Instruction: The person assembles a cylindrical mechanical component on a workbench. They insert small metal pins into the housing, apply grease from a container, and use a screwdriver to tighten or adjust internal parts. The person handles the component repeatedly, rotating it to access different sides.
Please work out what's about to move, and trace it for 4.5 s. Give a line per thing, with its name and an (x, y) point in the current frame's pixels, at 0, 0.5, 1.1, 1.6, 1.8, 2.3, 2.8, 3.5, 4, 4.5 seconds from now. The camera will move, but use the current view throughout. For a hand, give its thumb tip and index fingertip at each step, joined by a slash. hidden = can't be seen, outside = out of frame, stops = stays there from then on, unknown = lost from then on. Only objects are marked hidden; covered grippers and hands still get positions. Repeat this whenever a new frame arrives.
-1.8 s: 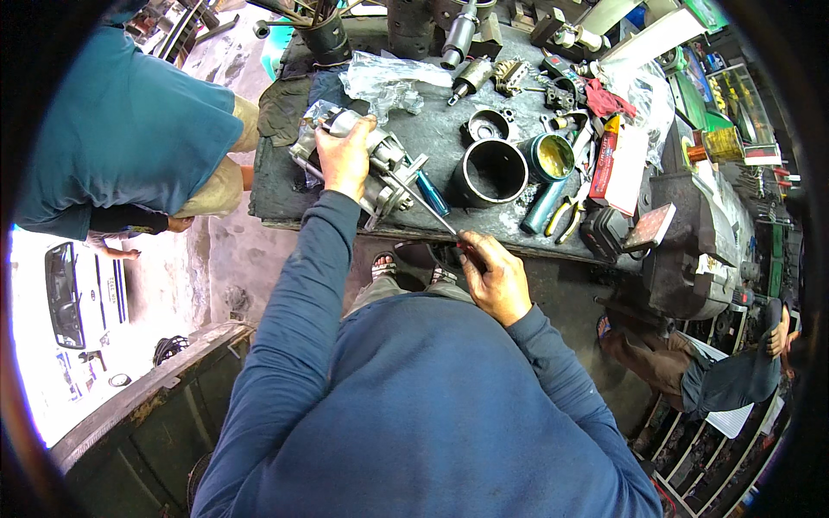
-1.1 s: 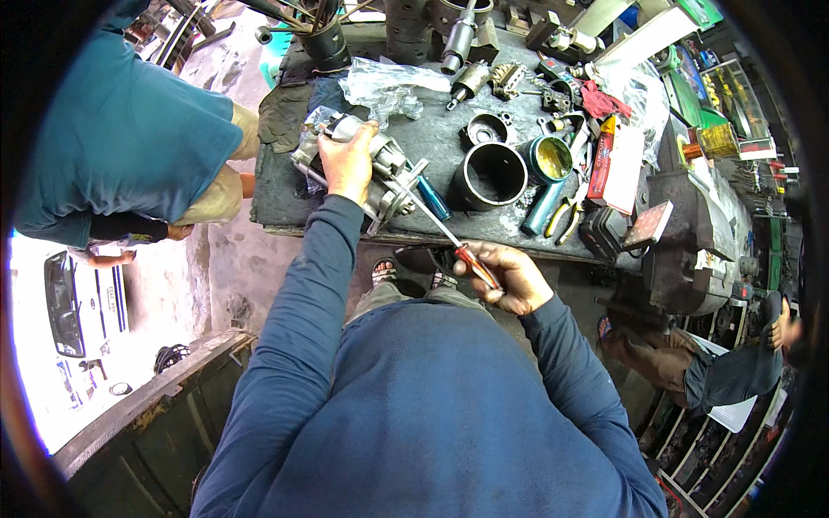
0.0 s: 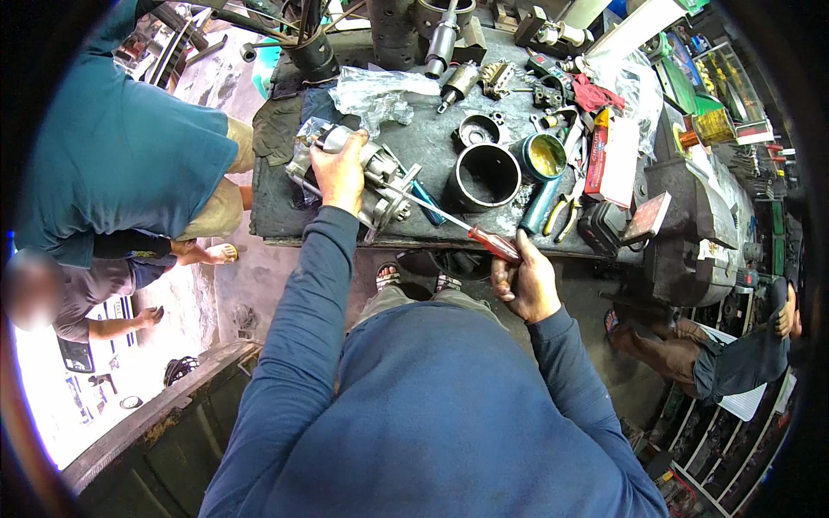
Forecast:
red-handled screwdriver: (459, 224) (456, 226) (454, 227) (449, 229) (447, 232) (446, 231) (446, 236) (442, 223) (442, 230) (455, 231)
left hand: (363, 133)/(339, 133) (361, 132)/(317, 130) (367, 188)/(345, 130) (371, 193)/(344, 129) (370, 193)/(347, 128) (370, 197)/(374, 181) (370, 193)/(381, 176) (379, 198)/(380, 176) (431, 209)/(437, 213) (426, 206)/(437, 204)
right hand: (508, 238)/(490, 235) (517, 240)/(498, 237) (514, 239)/(491, 234) (507, 245)/(488, 240) (489, 259)/(477, 244) (482, 261)/(471, 234) (468, 264)/(457, 239) (456, 242)/(466, 239) (460, 244)/(473, 232) (511, 254)/(492, 251)

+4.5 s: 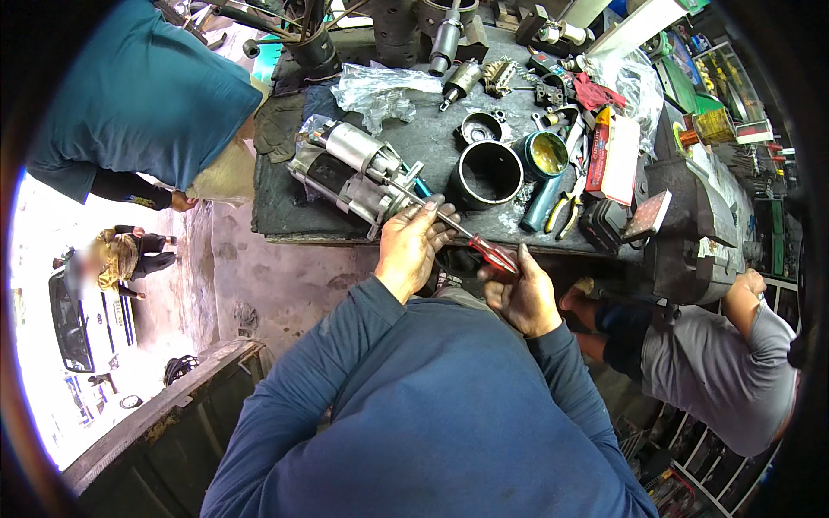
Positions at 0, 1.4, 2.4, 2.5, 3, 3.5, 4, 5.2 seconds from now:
red-handled screwdriver: (457, 228) (519, 222) (435, 187) (434, 182) (436, 187) (448, 191) (468, 229) (461, 215)
left hand: (429, 203)/(439, 201) (400, 195)/(387, 182) (379, 130)/(366, 124) (381, 129)/(367, 121) (382, 127)/(369, 119) (349, 122)/(338, 117) (323, 219)/(317, 207) (387, 174)/(366, 131)
right hand: (513, 250)/(494, 248) (530, 274)/(517, 247) (410, 221)/(417, 222) (411, 219)/(417, 218) (413, 221)/(418, 216) (431, 226)/(438, 220) (478, 268)/(479, 249) (484, 224)/(469, 231)

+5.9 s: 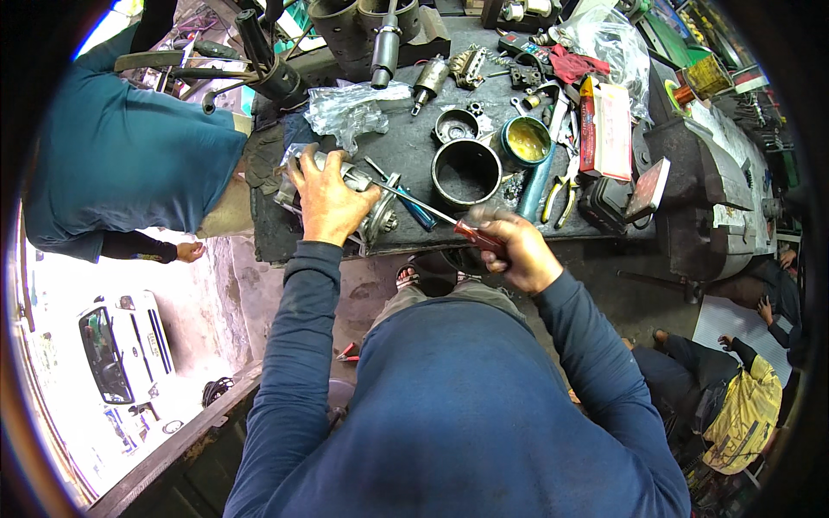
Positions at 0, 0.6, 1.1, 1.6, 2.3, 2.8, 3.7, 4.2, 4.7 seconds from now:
red-handled screwdriver: (446, 218) (452, 211) (449, 218) (448, 220) (451, 214) (450, 216) (458, 212) (456, 223) (567, 159)
right hand: (477, 229)/(472, 211) (502, 226)/(497, 223) (494, 241)/(484, 238) (494, 239)/(484, 237) (510, 231)/(494, 226) (504, 233)/(491, 228) (512, 236)/(504, 226) (497, 246)/(492, 243) (581, 182)/(588, 174)

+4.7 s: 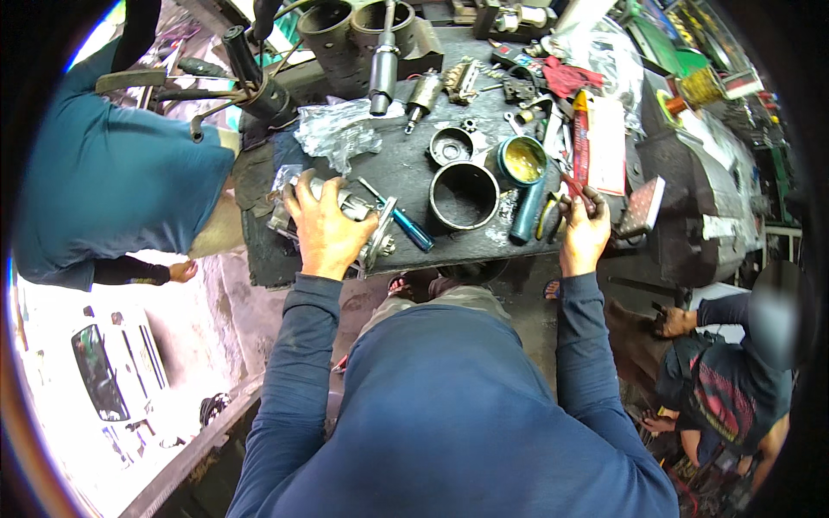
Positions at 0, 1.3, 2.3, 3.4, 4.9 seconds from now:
red-handled screwdriver: (561, 175) hidden hidden hidden (526, 136)
starter motor body: (337, 229) (304, 228) (305, 231) (304, 220) (340, 223)
silver cylindrical solenoid: (324, 193) (325, 188) (327, 188) (318, 187) (334, 167)
left hand: (368, 215)/(340, 181) (388, 210)/(352, 180) (386, 210)/(348, 177) (383, 221)/(292, 177) (304, 144)/(335, 144)
right hand: (574, 198)/(581, 190) (427, 298)/(430, 289) (398, 229)/(405, 219) (320, 177)/(329, 186) (451, 200)/(434, 203)

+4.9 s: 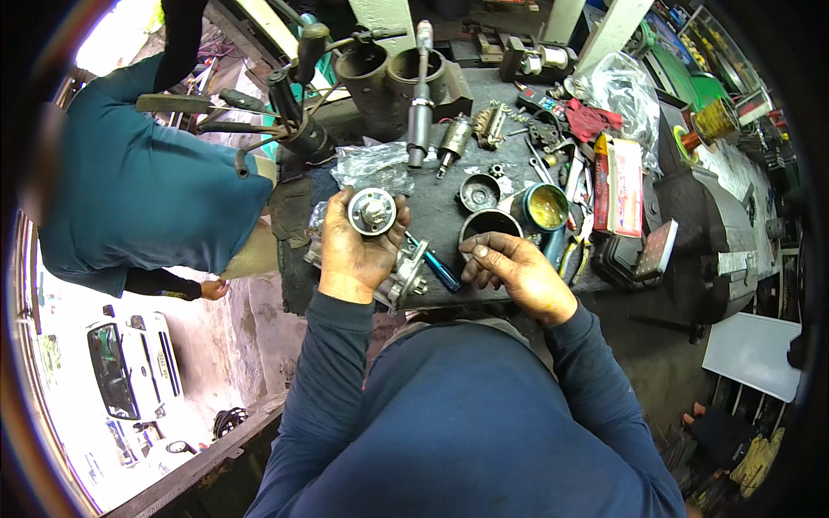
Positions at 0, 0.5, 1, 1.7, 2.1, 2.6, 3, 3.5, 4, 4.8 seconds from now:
red-handled screwdriver: (545, 176) (545, 176) (545, 176) (545, 176) (545, 176) (573, 195) (533, 262) (521, 274) (516, 273) (512, 269)
silver cylindrical solenoid: (372, 211) (432, 228) (436, 235) (348, 225) (347, 227) (430, 222) (435, 208) (439, 215) (438, 214) (432, 211)
left hand: (344, 188)/(373, 190) (409, 191)/(427, 201) (415, 199)/(431, 208) (325, 198)/(359, 200) (331, 199)/(357, 201) (411, 187)/(431, 194) (426, 179)/(429, 186) (429, 187)/(430, 189) stops
right hand: (479, 249)/(463, 250) (559, 251)/(552, 247) (545, 260)/(540, 252) (455, 299)/(456, 285) (534, 258)/(544, 247) (579, 212)/(578, 209) (550, 309)/(553, 280) (536, 309)/(538, 284) (532, 304)/(529, 287) (532, 294)/(522, 283)

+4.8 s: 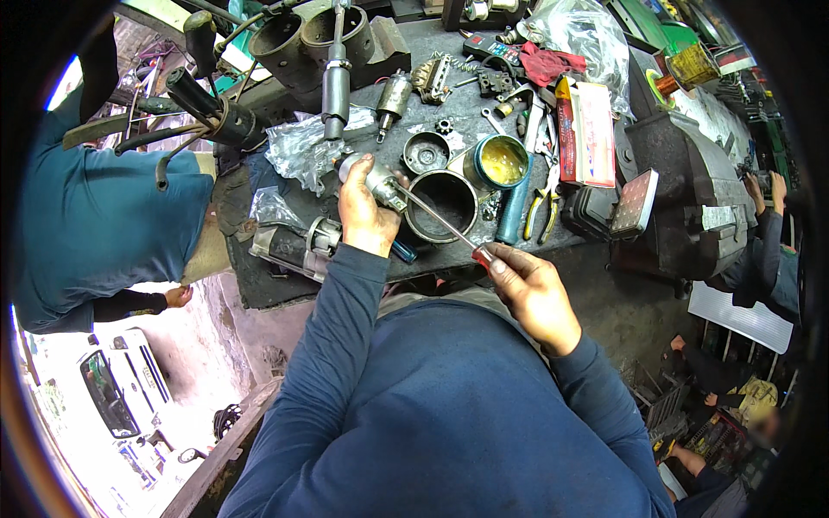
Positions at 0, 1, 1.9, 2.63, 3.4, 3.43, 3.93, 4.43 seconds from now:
red-handled screwdriver: (464, 240) (458, 238) (460, 231) (478, 240) (479, 237) (480, 236) (486, 227) (485, 212)
right hand: (492, 263)/(481, 250) (491, 252)/(471, 253) (493, 269)/(476, 235) (498, 258)/(489, 242) (508, 271)/(495, 244) (508, 269)/(496, 241) (526, 248)/(545, 220) (539, 243)/(541, 212)

